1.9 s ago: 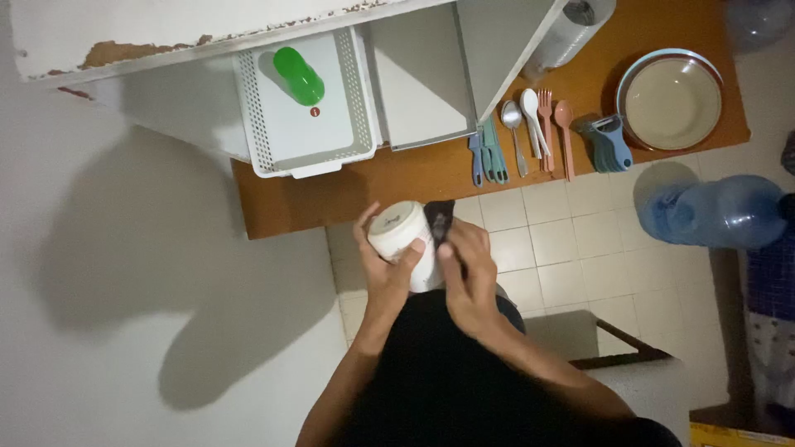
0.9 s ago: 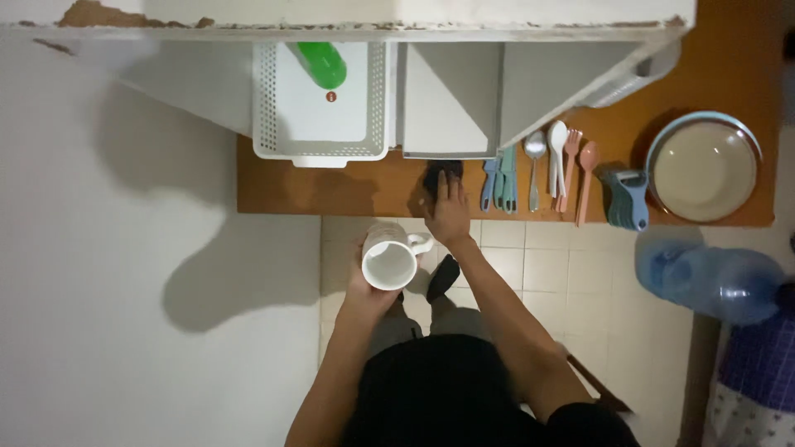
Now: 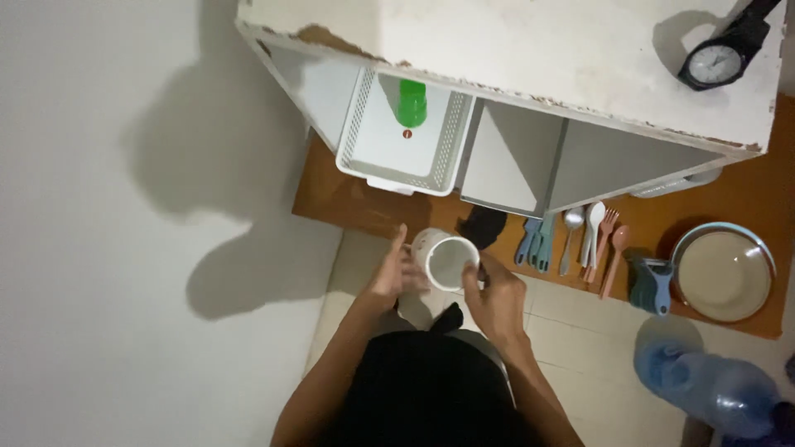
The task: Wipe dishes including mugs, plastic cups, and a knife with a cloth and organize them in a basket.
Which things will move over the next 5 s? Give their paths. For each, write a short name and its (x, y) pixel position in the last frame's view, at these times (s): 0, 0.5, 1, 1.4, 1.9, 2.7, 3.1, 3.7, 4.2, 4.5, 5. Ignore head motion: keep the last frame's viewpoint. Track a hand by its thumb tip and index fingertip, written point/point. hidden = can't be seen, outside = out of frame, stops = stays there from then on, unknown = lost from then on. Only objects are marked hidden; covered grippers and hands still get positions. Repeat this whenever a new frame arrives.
white ceramic mug: (447, 260) (444, 177) (432, 159) stops
white perforated plastic basket: (405, 130) (404, 153) (399, 157) (395, 154) (392, 159) (397, 164) (398, 161) (400, 179) stops
clear plastic cup with black print: hidden hidden hidden hidden hidden hidden hidden hidden (750, 163) (766, 170) outside
left hand: (401, 228)/(418, 252) (388, 186)/(398, 190) (385, 195)/(389, 193) (381, 192)/(384, 189) (379, 193)/(380, 187) (382, 187)/(386, 184) (383, 167)/(390, 171) (479, 239)/(486, 240) (683, 210)/(664, 203) (709, 189)/(689, 197) (734, 186)/(714, 193)
right hand: (466, 269)/(470, 256) (455, 185)/(459, 195) (439, 164)/(447, 174) (440, 173)/(445, 182) (427, 189)/(436, 187) (430, 203)/(434, 194) (427, 209)/(429, 200) (522, 239)/(521, 232) (743, 212)/(760, 196) (738, 217)/(751, 188) (789, 204)/outside

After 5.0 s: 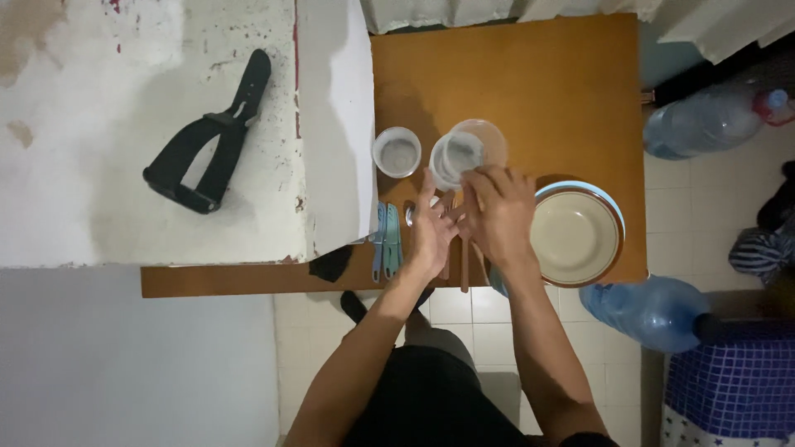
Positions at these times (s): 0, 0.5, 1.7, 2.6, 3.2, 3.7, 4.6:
black cloth: (330, 264) (330, 264) (310, 237) (201, 317) (160, 348) (167, 374) (179, 378)
clear plastic cup with black print: (457, 160) (399, 277) (140, 309) (116, 331) (102, 362) (105, 377) (121, 385)
left hand: (425, 181)/(448, 176) (371, 287)/(370, 243) (157, 315)/(145, 288) (84, 328)/(109, 292) (69, 355)/(130, 331) (78, 375)/(125, 333) (85, 377)/(129, 340)
right hand: (466, 191)/(463, 179) (425, 312)/(429, 309) (286, 263)/(286, 248) (146, 385)/(136, 369) (85, 438)/(40, 415) (95, 439)/(64, 418) (116, 439)/(82, 433)

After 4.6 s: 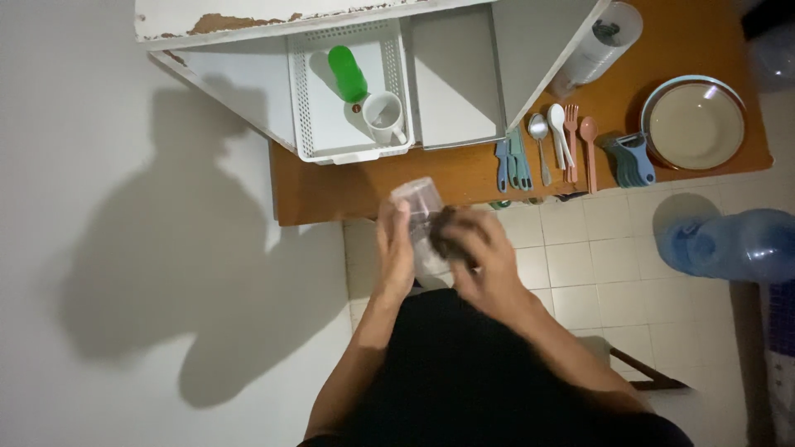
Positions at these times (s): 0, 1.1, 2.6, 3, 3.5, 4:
black cloth: (447, 236) (444, 221) (472, 212) (472, 214) (460, 224) (469, 198)
clear plastic cup with black print: (424, 223) (418, 223) (432, 225) (430, 213) (428, 222) (439, 215)
left hand: (404, 207)/(412, 191) (416, 209)/(401, 186) (427, 222)/(421, 191) (447, 225)/(425, 194) (445, 235)/(416, 190) (465, 233)/(435, 176)
right hand: (455, 253)/(446, 230) (440, 236)/(431, 206) (459, 206)/(447, 210) (466, 212)/(449, 203) (459, 235)/(454, 213) (477, 217)/(464, 189)

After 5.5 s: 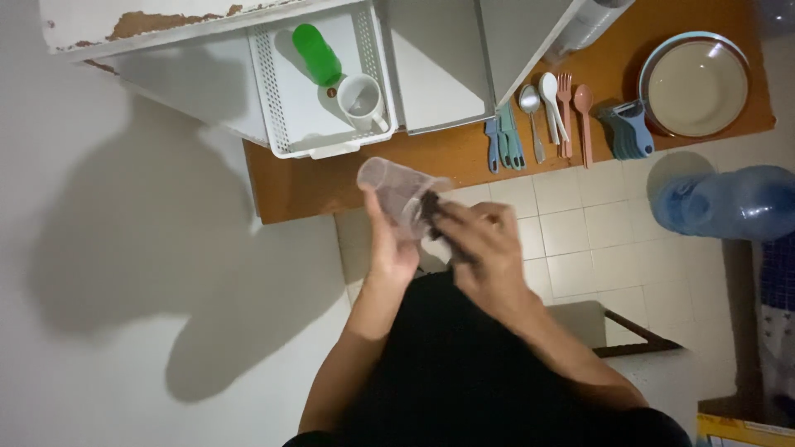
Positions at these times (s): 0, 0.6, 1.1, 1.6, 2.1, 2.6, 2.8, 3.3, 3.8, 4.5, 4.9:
black cloth: (434, 216) (411, 214) (420, 230) (419, 225) (405, 217) (415, 221) (439, 214) (431, 209) (407, 223) (427, 196) (408, 187)
clear plastic cup with black print: (401, 196) (426, 216) (419, 213) (427, 219) (425, 216) (427, 219) (448, 212) (443, 209) (410, 215) (407, 230) (405, 246)
left hand: (363, 193)/(401, 180) (394, 198)/(397, 164) (401, 208)/(413, 180) (408, 204)/(403, 169) (408, 199)/(418, 178) (413, 203)/(423, 186) (410, 213)/(426, 185) (411, 211)/(424, 189) (386, 201)/(405, 180) (380, 214)/(380, 175) (388, 205)/(405, 194)
right hand: (455, 239)/(439, 217) (422, 256)/(413, 209) (432, 258)/(424, 228) (428, 262)/(422, 224) (426, 265)/(415, 230) (429, 270)/(415, 238) (444, 252)/(437, 227) (437, 246)/(434, 214) (415, 248)/(404, 215) (418, 199)/(407, 191) (400, 209)/(403, 172)

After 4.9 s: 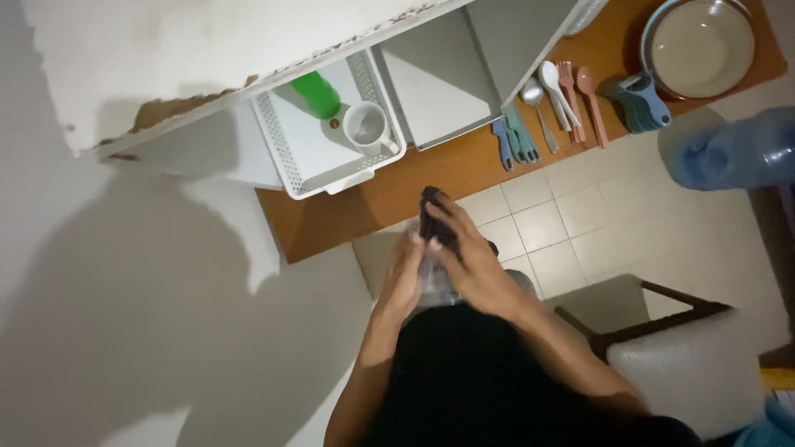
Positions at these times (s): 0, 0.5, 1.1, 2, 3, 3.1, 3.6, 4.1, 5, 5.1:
black cloth: (436, 219) (486, 180) (470, 161) stops
white perforated plastic basket: (328, 124) (328, 124) (328, 124) (342, 144) (342, 155) (343, 154) (347, 151) stops
clear plastic cup with black print: (430, 267) (443, 247) (445, 212) (358, 168) (319, 166) (316, 165) (304, 138) stops
clear plastic cup with black print: outside outside outside outside outside outside outside outside outside (599, 4)
left hand: (415, 237)/(427, 220) (428, 216)/(441, 214) (471, 211)/(429, 198) (340, 176)/(337, 167) (342, 200)/(343, 199) (346, 202)/(352, 200) (348, 183)/(354, 182) (343, 182)/(351, 181) (629, 16)/(607, 22) (631, 5)/(606, 6)
right hand: (433, 243)/(430, 206) (483, 174)/(488, 168) (464, 204)/(457, 172) (335, 186)/(346, 136) (293, 179)/(304, 140) (291, 180)/(303, 138) (343, 220)/(340, 197) (398, 208)/(398, 193) outside (644, 7)/outside

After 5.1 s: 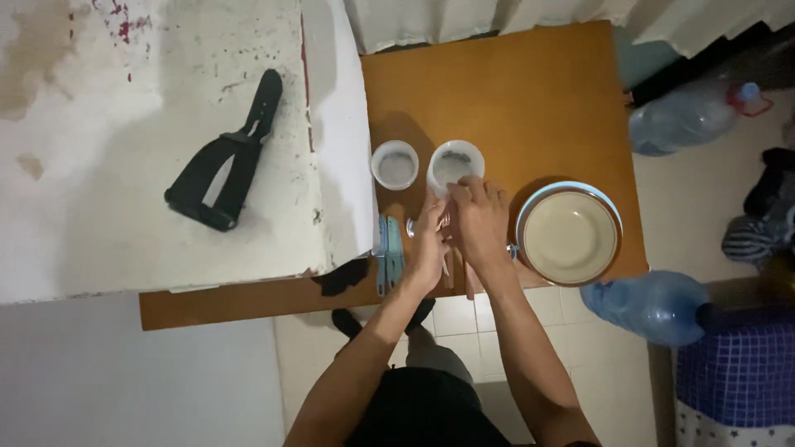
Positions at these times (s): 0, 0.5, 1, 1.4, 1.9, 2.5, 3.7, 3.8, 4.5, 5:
black cloth: (340, 277) (340, 277) (340, 277) (340, 277) (321, 259) (248, 362) (263, 350) (261, 339) (268, 337) (283, 331)
clear plastic cup with black print: (456, 168) (462, 165) (468, 224) (275, 348) (173, 372) (196, 383) (167, 434) (180, 410) (197, 383) (184, 397)
left hand: (439, 206)/(440, 185) (438, 199)/(446, 184) (428, 270)/(416, 233) (277, 365)/(267, 335) (176, 382)/(169, 349) (182, 378)/(212, 345) (123, 430)/(159, 366) (134, 400)/(186, 366) (172, 377)/(181, 338) (151, 398)/(181, 348)
right hand: (453, 210)/(452, 184) (459, 198)/(459, 187) (494, 267)/(496, 262) (314, 365)/(314, 358) (289, 290)/(290, 264) (182, 419)/(175, 407) (191, 413)/(208, 374) (199, 397)/(205, 375) (204, 392)/(195, 381) (223, 385)/(219, 363)

